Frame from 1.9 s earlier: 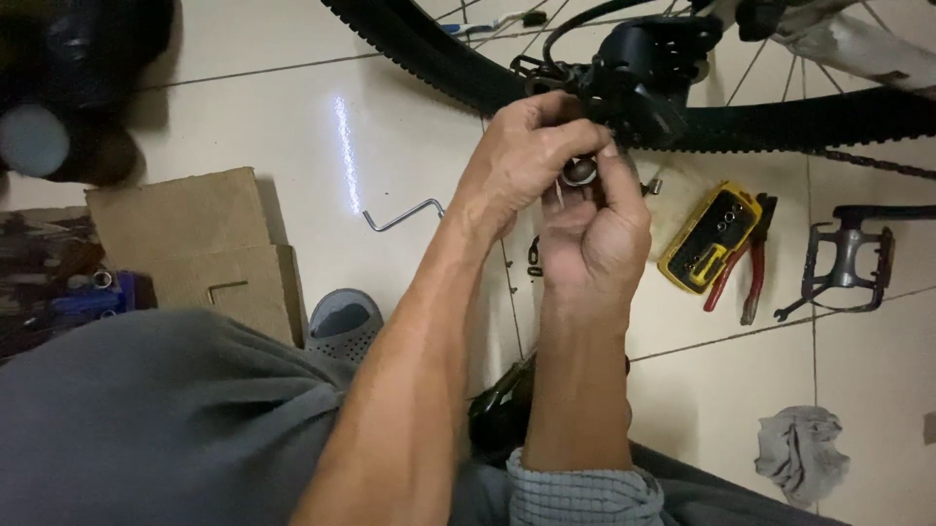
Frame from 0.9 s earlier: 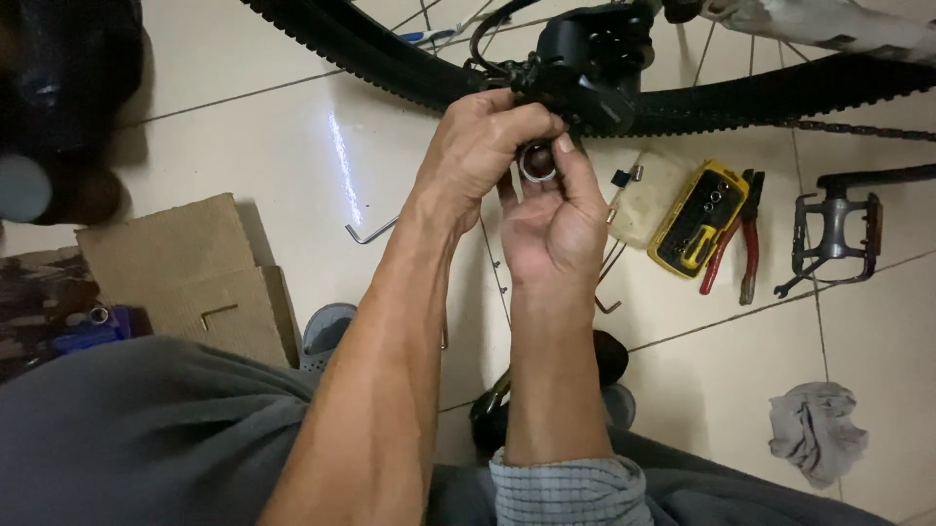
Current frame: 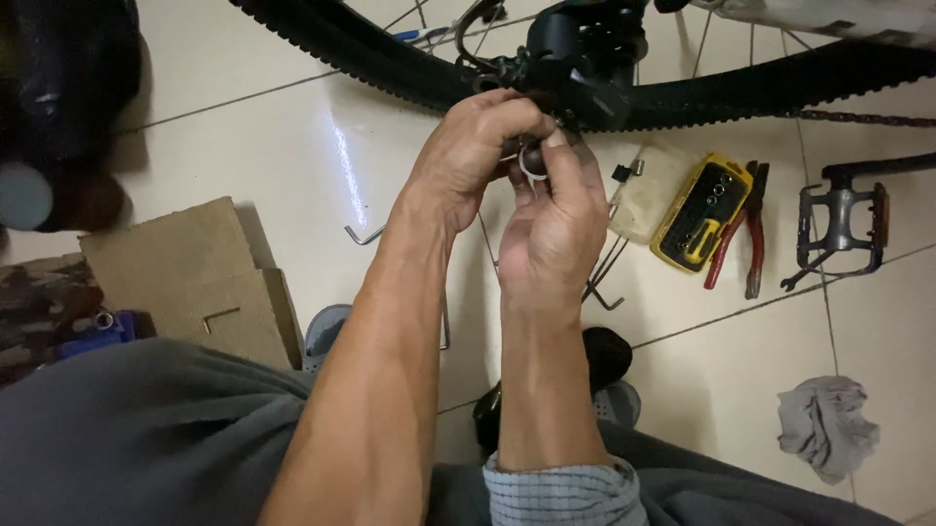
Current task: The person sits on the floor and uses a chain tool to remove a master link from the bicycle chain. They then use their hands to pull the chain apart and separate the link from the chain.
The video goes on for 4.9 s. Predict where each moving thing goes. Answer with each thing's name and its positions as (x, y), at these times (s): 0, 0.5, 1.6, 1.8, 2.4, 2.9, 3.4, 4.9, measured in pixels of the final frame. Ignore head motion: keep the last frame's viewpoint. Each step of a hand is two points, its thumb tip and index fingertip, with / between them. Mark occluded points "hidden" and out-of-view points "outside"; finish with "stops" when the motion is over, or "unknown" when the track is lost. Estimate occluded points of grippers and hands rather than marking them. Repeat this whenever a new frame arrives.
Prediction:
black rear derailleur: (579, 63) (583, 62) (579, 60) (579, 59) (579, 59) (579, 60) (581, 62) (544, 67)
left hand: (542, 133)/(537, 130) (549, 131)/(536, 120) (550, 128)/(557, 119) (550, 129)/(554, 122) (546, 131)/(547, 121) (550, 122)/(550, 103) (548, 133)/(549, 118) (523, 126)/(539, 134)
right hand: (554, 141)/(556, 123) (555, 141)/(559, 126) (552, 143)/(554, 132) (555, 146)/(557, 134) (558, 148)/(562, 144) (556, 152)/(564, 153) (563, 150)/(573, 153) (564, 132)/(564, 142)

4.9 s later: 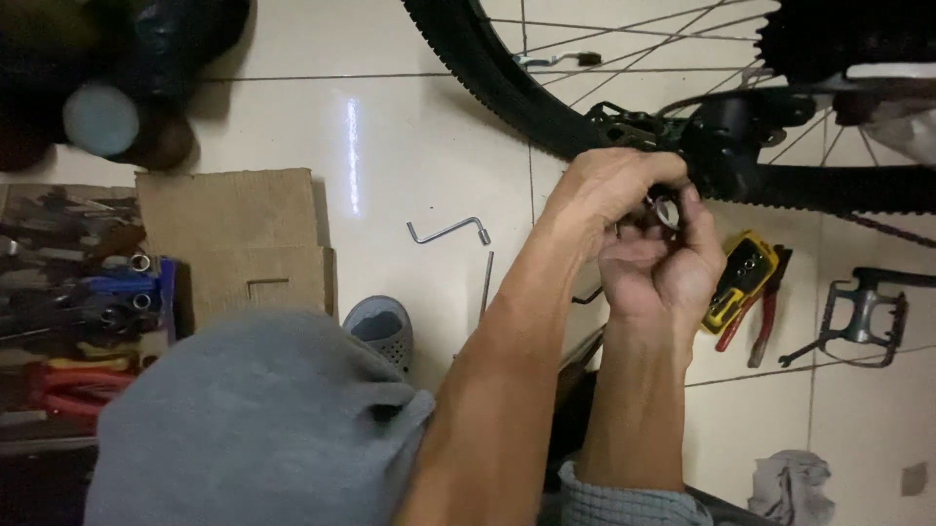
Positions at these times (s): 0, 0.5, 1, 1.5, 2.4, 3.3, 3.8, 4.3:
left hand: (704, 188)/(679, 191) (676, 182)/(656, 190) (699, 183)/(670, 185) (687, 187)/(667, 179) (692, 189)/(673, 173) (683, 190)/(675, 175) (684, 190)/(677, 180) (683, 186)/(674, 173)

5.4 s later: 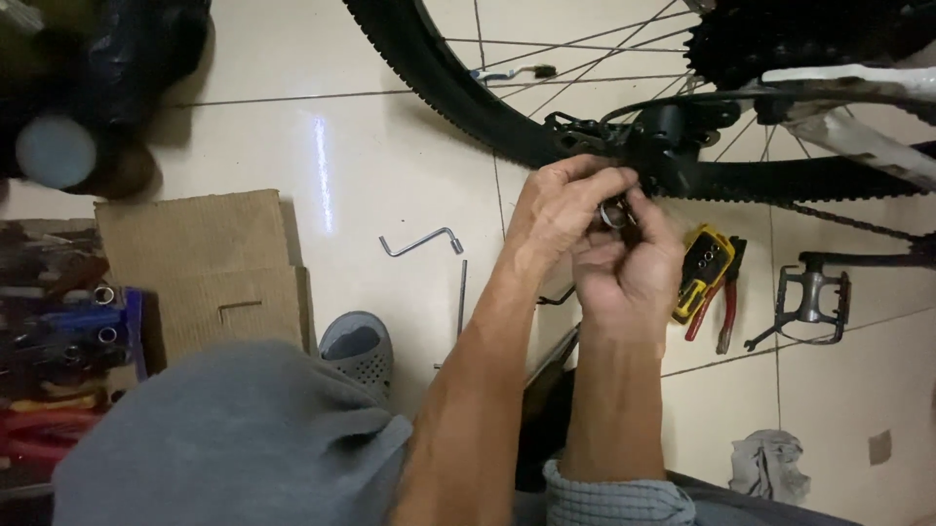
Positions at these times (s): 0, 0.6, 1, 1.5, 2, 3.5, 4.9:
left hand: (639, 179)/(631, 175) (627, 181)/(624, 178) (629, 178)/(624, 172) (626, 182)/(624, 184) (627, 181)/(621, 182) (636, 177)/(632, 153) (640, 179)/(624, 180)
right hand: (638, 177)/(634, 186) (632, 181)/(639, 191) (629, 186)/(639, 194) (633, 176)/(640, 186) (636, 169)/(643, 179) (610, 177)/(634, 179) (606, 184)/(610, 190)

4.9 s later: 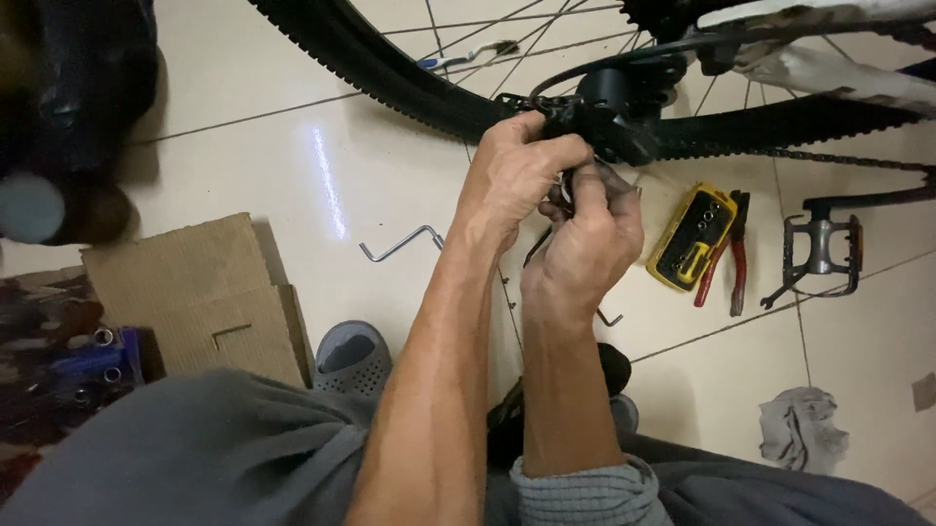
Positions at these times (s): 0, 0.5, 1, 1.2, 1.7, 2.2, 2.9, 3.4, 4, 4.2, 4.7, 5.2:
black rear derailleur: (614, 111) (626, 110) (655, 116) (657, 116) (652, 116) (651, 113) (650, 112) (627, 113) (620, 127) (629, 121) stops
silver metal spring ring: (567, 187) (570, 187) (562, 188) (561, 187) (560, 186) hidden hidden (587, 171) hidden hidden hidden hidden
left hand: (591, 154)/(577, 157) (583, 156)/(575, 149) (598, 158)/(568, 161) (597, 158)/(579, 158) (591, 156)/(575, 148) (591, 155)/(576, 150) (573, 153)/(568, 152) (569, 144)/(569, 132) (562, 162)/(565, 170) (551, 234)/(548, 215) (512, 277)/(514, 254) (579, 225)/(580, 203)
right hand: (559, 164)/(566, 170) (573, 167)/(582, 173) (585, 175)/(586, 158) (587, 171)/(584, 156) (577, 173)/(584, 158) (566, 161)/(565, 149) (545, 172)/(557, 165) (607, 204)/(582, 192) (625, 289)/(623, 276) (607, 285)/(614, 273) (615, 280)/(618, 275) (665, 267)/(667, 251)

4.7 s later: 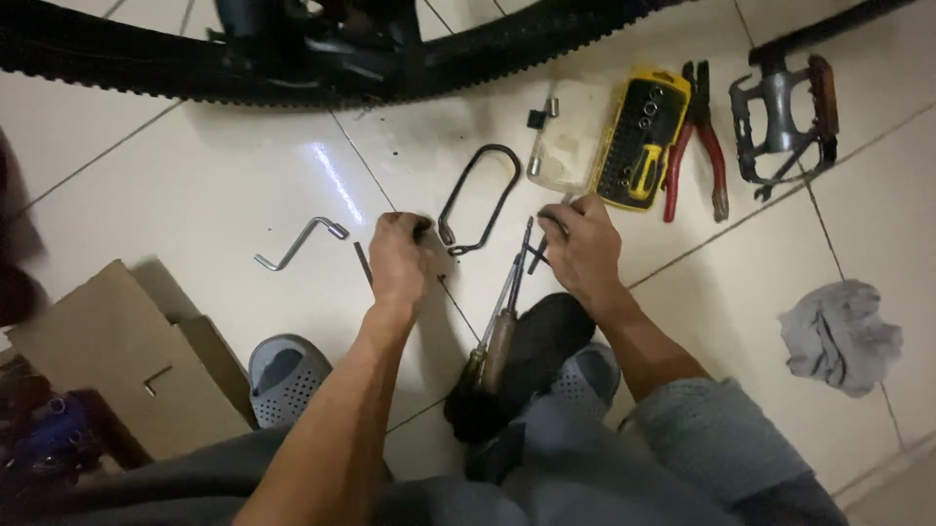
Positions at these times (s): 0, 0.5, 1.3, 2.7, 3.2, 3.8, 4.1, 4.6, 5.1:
black rear derailleur: (310, 37) (310, 37) (301, 30) (287, 35) (278, 28) (317, 31) (311, 30) (314, 30) (320, 32)
small black cylindrical part: (559, 228) hidden hidden hidden (360, 167) (310, 115) (312, 109) (336, 103) (331, 106)
left hand: (424, 247)/(422, 220) (366, 187)/(394, 153) (302, 110)/(303, 69) (300, 106)/(304, 78) (297, 110)/(302, 83) (311, 96)/(331, 90) (308, 105)/(323, 93) (311, 101)/(327, 80) (315, 99)/(338, 98)
right hand: (542, 218)/(545, 213) (542, 200)/(549, 177) (406, 194)/(408, 170) (420, 191)/(429, 179) (372, 169)/(383, 152) (311, 125)/(336, 114) (309, 122)/(340, 114) (336, 114)/(361, 109) (330, 109)/(360, 112)

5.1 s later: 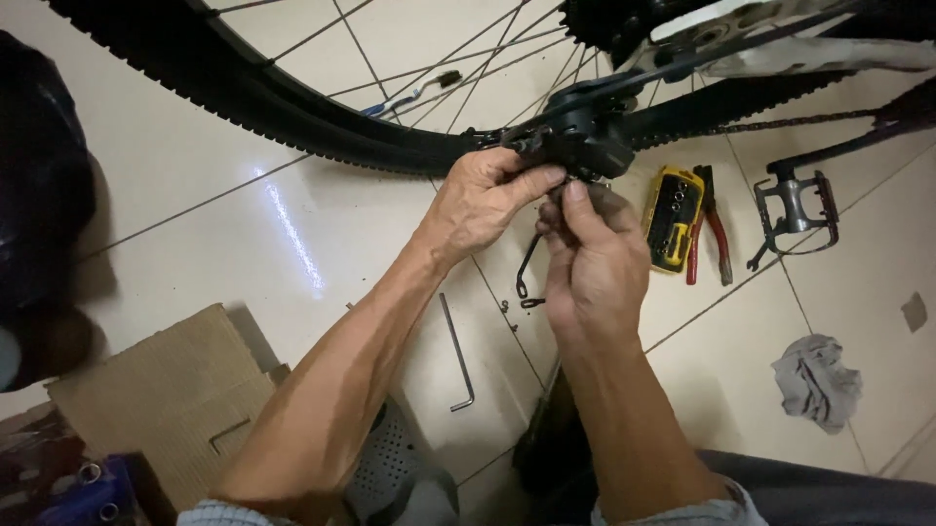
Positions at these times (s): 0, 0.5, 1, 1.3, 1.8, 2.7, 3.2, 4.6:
right hand: (574, 185)/(587, 188) (576, 183)/(576, 189) (579, 186)/(580, 189) (579, 186)/(581, 193) (578, 188)/(577, 191) (578, 184)/(582, 197) (568, 190)/(575, 197) (556, 189)/(567, 195)

